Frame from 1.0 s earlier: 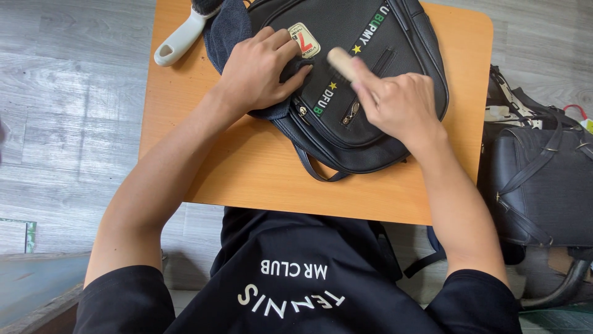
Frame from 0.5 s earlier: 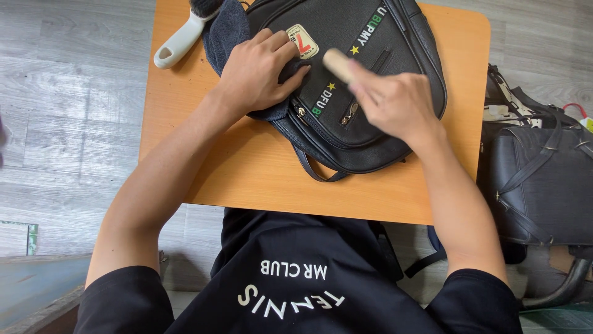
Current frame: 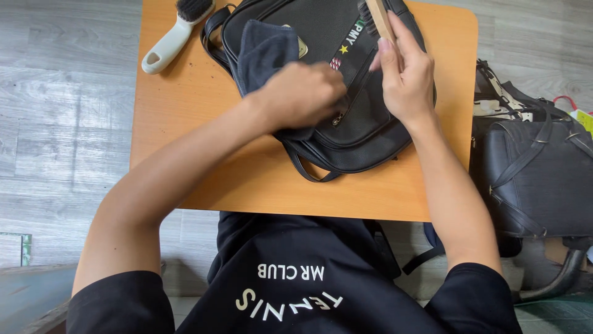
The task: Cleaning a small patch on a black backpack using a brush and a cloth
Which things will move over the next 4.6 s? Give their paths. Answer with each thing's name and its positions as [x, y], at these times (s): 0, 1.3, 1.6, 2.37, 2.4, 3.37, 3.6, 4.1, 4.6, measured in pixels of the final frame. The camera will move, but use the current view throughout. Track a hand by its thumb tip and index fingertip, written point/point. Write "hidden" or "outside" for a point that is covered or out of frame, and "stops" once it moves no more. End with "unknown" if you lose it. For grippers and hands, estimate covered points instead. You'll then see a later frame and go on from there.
wooden-handled brush: [380, 22] [336, 156] [341, 146] [338, 156] [337, 159] [319, 70] [317, 72] [322, 74] [321, 87]
dark blue-gray cloth: [267, 60] [242, 57] [238, 57] [249, 67] [249, 67] [264, 75] [273, 97] [266, 72] [260, 87]
left hand: [331, 96]/[327, 87] [299, 62]/[286, 51] [305, 69]/[290, 60] [310, 129]/[310, 111] [310, 130]/[310, 110] [296, 144]/[287, 140] [333, 154]/[319, 156] [294, 124]/[287, 115] [276, 76]/[275, 57]
right hand: [383, 43]/[388, 14] [344, 164]/[342, 149] [354, 151]/[341, 141] [351, 164]/[340, 151] [350, 167]/[339, 153] [328, 84]/[320, 60] [326, 83]/[319, 60] [326, 82]/[320, 60] [329, 95]/[323, 77]

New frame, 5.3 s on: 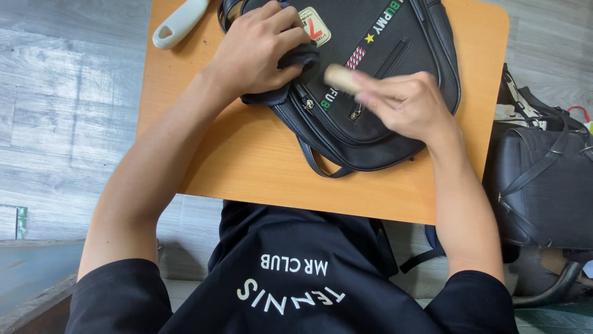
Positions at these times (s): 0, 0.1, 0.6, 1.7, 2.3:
wooden-handled brush: [354, 84] [346, 101] [355, 87] [374, 54] [380, 51]
dark blue-gray cloth: [278, 67] [277, 67] [278, 66] [278, 49] [272, 31]
left hand: [301, 64]/[302, 42] [301, 63]/[302, 42] [302, 62]/[301, 42] [334, 94]/[335, 83] [343, 58]/[341, 51]
right hand: [361, 101]/[352, 84] [357, 104]/[349, 86] [365, 96]/[358, 77] [375, 67]/[379, 42] [378, 63]/[384, 39]

